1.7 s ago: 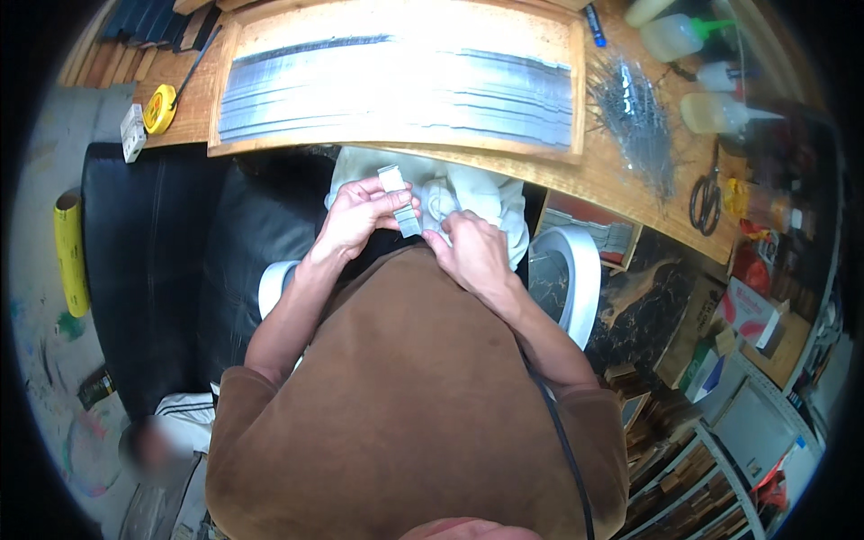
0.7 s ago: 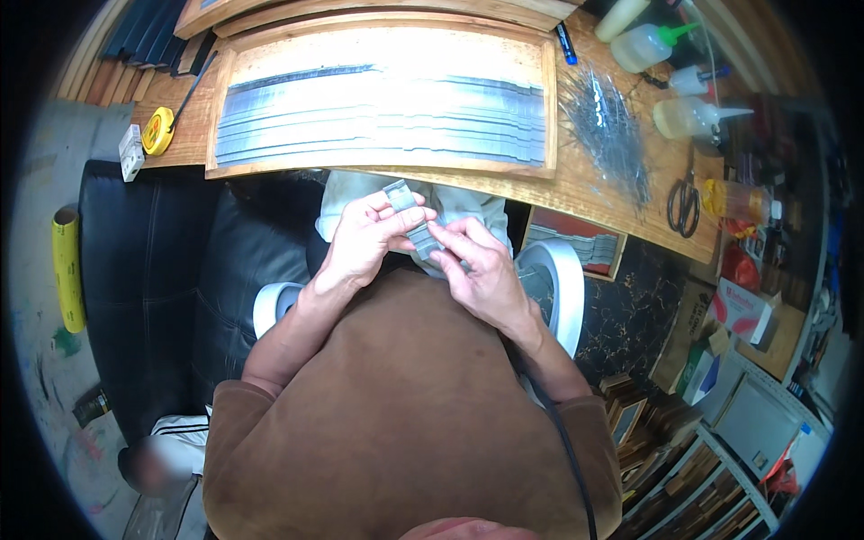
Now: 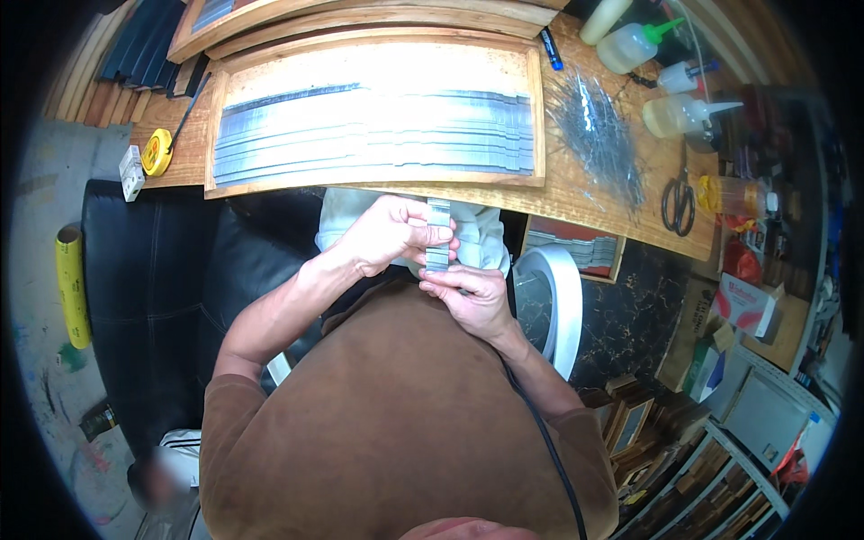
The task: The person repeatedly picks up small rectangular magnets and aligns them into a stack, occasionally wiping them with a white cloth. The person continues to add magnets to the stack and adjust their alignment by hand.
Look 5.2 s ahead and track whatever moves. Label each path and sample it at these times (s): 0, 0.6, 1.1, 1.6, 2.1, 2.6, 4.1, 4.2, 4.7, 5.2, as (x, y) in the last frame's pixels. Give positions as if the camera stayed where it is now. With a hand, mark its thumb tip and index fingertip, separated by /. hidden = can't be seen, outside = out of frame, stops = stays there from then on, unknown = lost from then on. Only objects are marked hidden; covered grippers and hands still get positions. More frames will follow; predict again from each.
stack of thin grey metal pieces: (439, 235) (444, 206) (437, 211) (397, 260) (394, 265) (398, 264) (406, 267) (406, 268) (421, 243) (406, 254)
left hand: (446, 234)/(453, 228) (449, 204)/(479, 192) (444, 212)/(460, 209) (409, 265)/(416, 254) (411, 271)/(418, 260) (413, 268)/(416, 268) (418, 274)/(423, 267) (418, 275)/(422, 269) (433, 226)/(439, 232) (419, 262)/(423, 258)
right hand: (426, 292)/(424, 275) (452, 210)/(446, 186) (443, 216)/(442, 200) (404, 264)/(397, 249) (401, 267)/(393, 251) (403, 267)/(401, 255) (410, 275)/(407, 260) (410, 274)/(407, 261) (432, 209)/(421, 214) (413, 258)/(410, 242)

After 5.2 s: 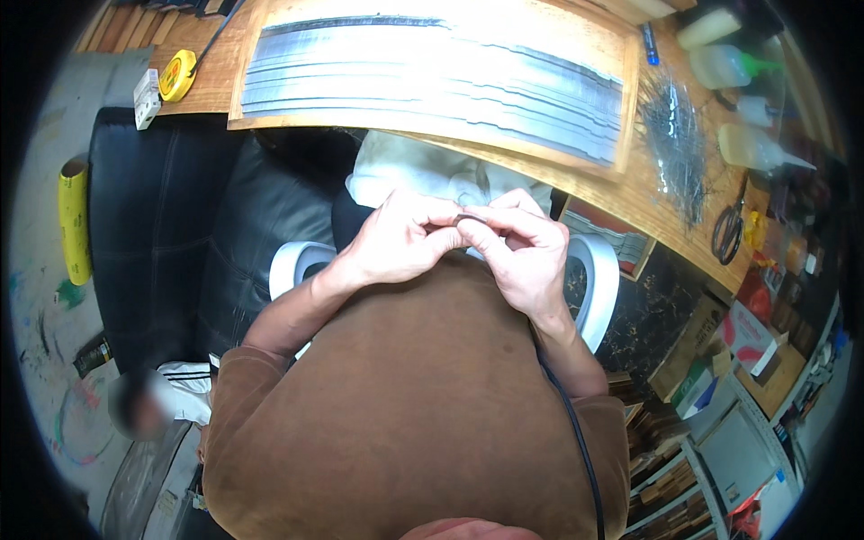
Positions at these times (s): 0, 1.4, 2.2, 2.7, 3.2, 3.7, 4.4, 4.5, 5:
stack of thin grey metal pieces: (458, 221) (447, 235) (448, 234) (445, 231) (448, 220) (517, 202) (529, 180) (529, 179) (483, 229)
small thin metal strip: hidden hidden hidden hidden (567, 215) (660, 210) stops
left hand: (470, 233)/(473, 228) (460, 244)/(466, 232) (462, 245)/(465, 229) (461, 242)/(466, 226) (458, 224)/(471, 210) (522, 209)/(547, 188) (526, 178)/(552, 176) (530, 180)/(551, 176) (504, 222)/(507, 228)
right hand: (465, 228)/(466, 210) (450, 241)/(455, 228) (452, 242)/(458, 229) (458, 234)/(461, 228) (592, 203)/(596, 207) (533, 205)/(541, 196) (543, 182)/(542, 164) (541, 180)/(541, 163) (498, 196)/(485, 194)

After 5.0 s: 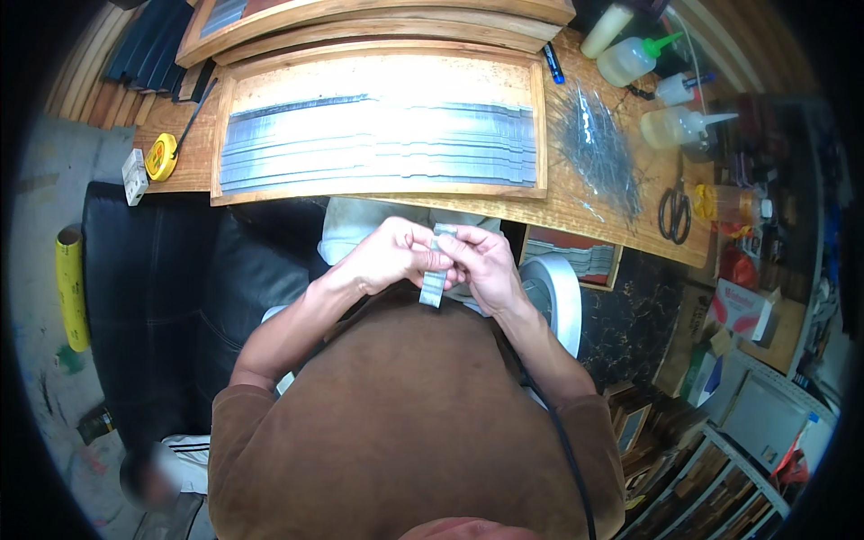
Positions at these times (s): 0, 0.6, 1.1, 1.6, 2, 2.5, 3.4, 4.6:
stack of thin grey metal pieces: (436, 267) (432, 244) (422, 253) (422, 252) (422, 252) (433, 273) (441, 228) (423, 252)
left hand: (452, 257)/(457, 262) (442, 261)/(443, 260) (442, 263)/(448, 257) (442, 265)/(450, 257) (441, 265)/(449, 258) (445, 262)/(455, 262) (442, 225)/(462, 217) (432, 267)/(436, 262)
right hand: (444, 236)/(434, 236) (428, 247)/(426, 234) (424, 249)/(425, 242) (425, 248)/(425, 240) (425, 246)/(425, 238) (431, 237)/(426, 234) (445, 232)/(443, 210) (421, 260)/(417, 244)

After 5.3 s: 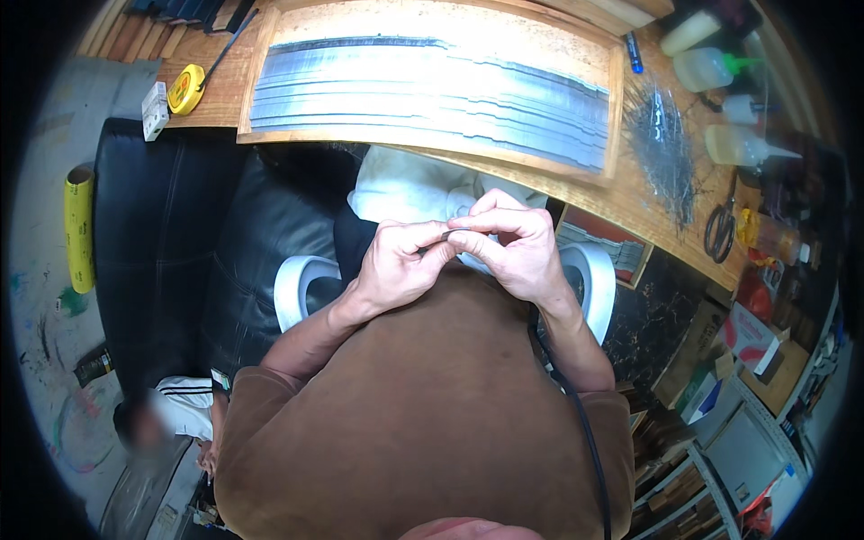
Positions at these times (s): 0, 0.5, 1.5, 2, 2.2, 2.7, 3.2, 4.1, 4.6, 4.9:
stack of thin grey metal pieces: (444, 238) (447, 240) (450, 243) (448, 245) (448, 244) (448, 244) (442, 237) (515, 182) (486, 236) (485, 223)
left hand: (463, 242)/(466, 234) (456, 247)/(462, 237) (457, 252)/(466, 234) (460, 252)/(468, 237) (462, 251)/(469, 238) (463, 251)/(468, 238) (461, 240)/(469, 229) (517, 183)/(537, 179) (503, 228)/(505, 237) (501, 212)/(503, 222)
right hand: (456, 239)/(450, 221) (453, 244)/(448, 231) (456, 247)/(460, 238) (459, 248)/(466, 238) (461, 246)/(469, 239) (462, 243)/(468, 237) (519, 226)/(527, 224) (528, 186)/(527, 170) (497, 205)/(490, 215) (497, 189)/(485, 196)

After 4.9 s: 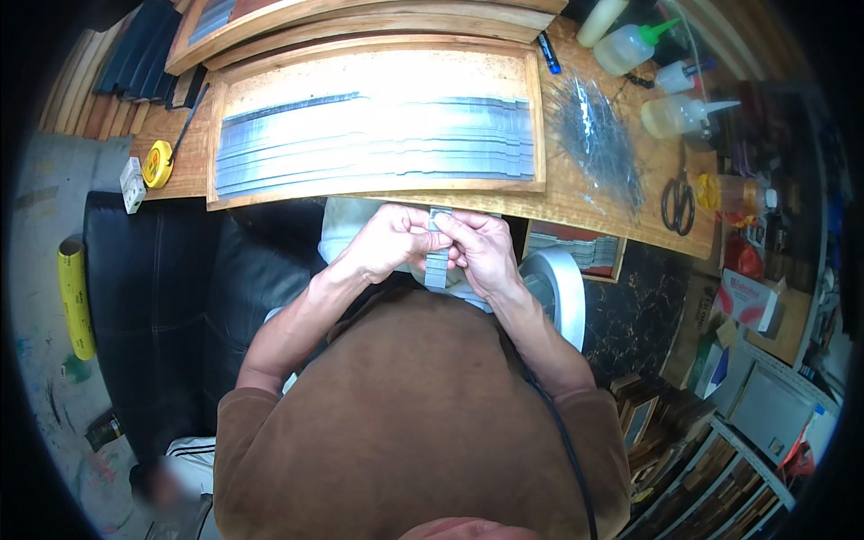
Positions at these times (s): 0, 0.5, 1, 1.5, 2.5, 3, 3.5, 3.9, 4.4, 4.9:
stack of thin grey metal pieces: (437, 250) (404, 258) (397, 259) (391, 261) (385, 272) (388, 277) stops
left hand: (450, 237)/(454, 245) (422, 262)/(426, 260) (415, 265)/(420, 257) (411, 264)/(412, 258) (400, 275)/(402, 265) (404, 278)/(408, 268) (407, 281)/(409, 273) (404, 281)/(407, 277) (403, 287)/(396, 288) (402, 288)/(406, 281)
right hand: (443, 216)/(434, 225) (412, 254)/(410, 246) (406, 263)/(399, 252) (401, 261)/(395, 253) (390, 277)/(381, 264) (393, 282)/(386, 267) (392, 282)/(386, 267) (390, 282)/(387, 265) (400, 285)/(391, 267) (401, 286)/(395, 269)

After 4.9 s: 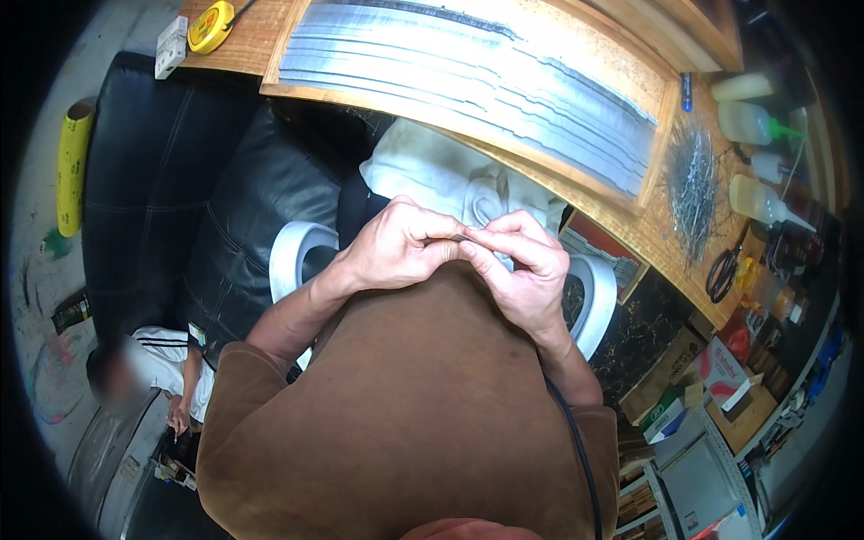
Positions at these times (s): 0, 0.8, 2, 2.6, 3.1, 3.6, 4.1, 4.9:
stack of thin grey metal pieces: (459, 238) (459, 240) (461, 240) (464, 232) (513, 213) (557, 201) (554, 192) (506, 224)
left hand: (462, 251)/(467, 244) (464, 251)/(473, 238) (468, 252)/(477, 239) (476, 247)/(482, 235) (521, 224)/(538, 215) (554, 196)/(588, 196) (554, 197)/(589, 195) (522, 215)/(523, 223)
right hand: (466, 250)/(468, 231) (466, 249)/(475, 239) (469, 250)/(480, 242) (476, 240)/(486, 237) (628, 228)/(635, 224) (565, 210)/(580, 192) (561, 200)/(572, 186) (523, 191)/(510, 195)

